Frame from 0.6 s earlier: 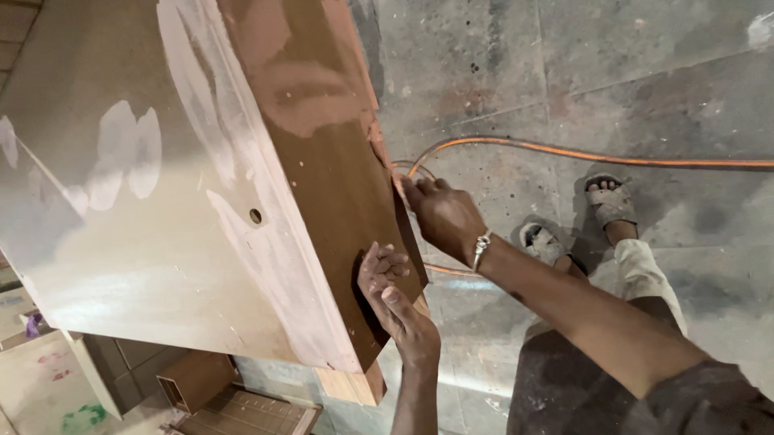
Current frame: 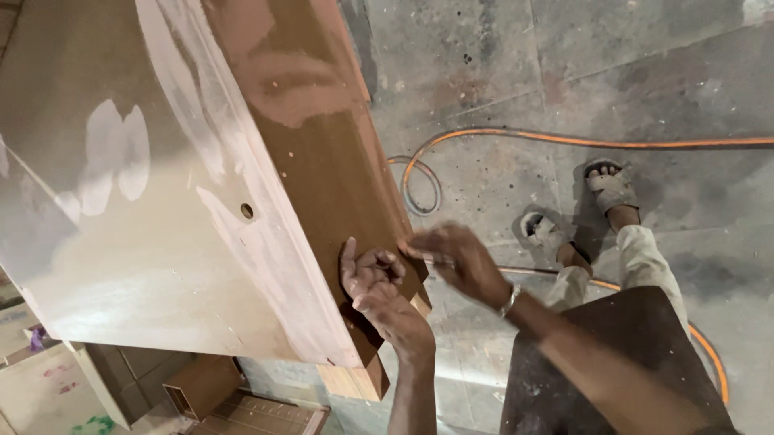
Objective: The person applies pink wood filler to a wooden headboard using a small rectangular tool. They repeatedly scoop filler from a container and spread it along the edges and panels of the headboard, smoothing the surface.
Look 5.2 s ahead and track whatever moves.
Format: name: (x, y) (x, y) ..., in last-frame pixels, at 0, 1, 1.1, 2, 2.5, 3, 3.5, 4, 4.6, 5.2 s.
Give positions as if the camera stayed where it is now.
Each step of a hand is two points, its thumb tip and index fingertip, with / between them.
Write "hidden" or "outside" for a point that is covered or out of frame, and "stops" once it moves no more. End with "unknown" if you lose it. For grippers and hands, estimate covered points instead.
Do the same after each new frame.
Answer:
small rectangular filler scraper: (420, 253) (401, 193) (413, 225) (386, 293) (383, 255) (350, 180) (363, 170) (355, 261) (327, 192) (335, 226)
left hand: (355, 304)/(353, 243) (355, 304)/(379, 243) (349, 305)/(375, 243) (333, 386)/(294, 335) (324, 368)/(267, 330) (330, 351)/(274, 313) (351, 337)/(303, 302) (350, 341)/(285, 314) (347, 329)/(294, 305) (357, 308)/(311, 278)
right hand: (438, 257)/(413, 237) (422, 204)/(395, 186) (428, 238)/(398, 222) (403, 326)/(376, 304) (405, 273)/(389, 249) (377, 202)/(342, 175) (395, 189)/(370, 159) (378, 270)/(348, 256) (370, 194)/(330, 162) (367, 230)/(335, 217)

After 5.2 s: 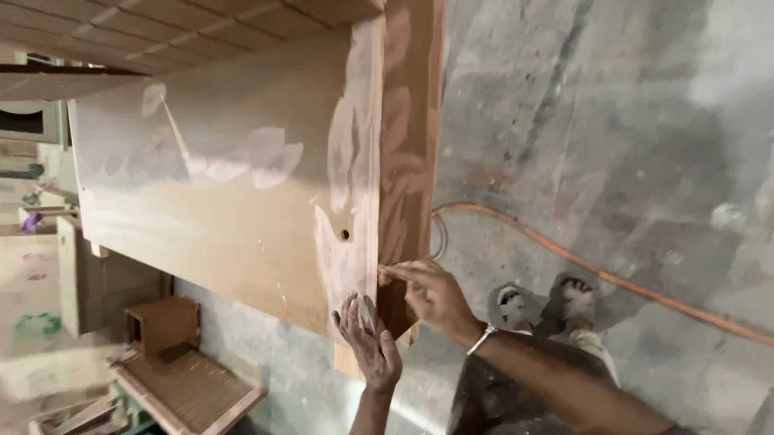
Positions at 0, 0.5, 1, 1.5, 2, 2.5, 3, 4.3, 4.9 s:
small rectangular filler scraper: (394, 273) (474, 127) outside outside outside outside outside (93, 48) (88, 60)
left hand: (384, 329)/(363, 297) (421, 208)/(404, 190) outside outside outside outside outside (128, 44)/(151, 62) (115, 39)/(132, 52)
right hand: (413, 284)/(397, 268) (492, 118)/(484, 116) outside outside outside outside outside (86, 45)/(84, 49) (93, 58)/(96, 60)

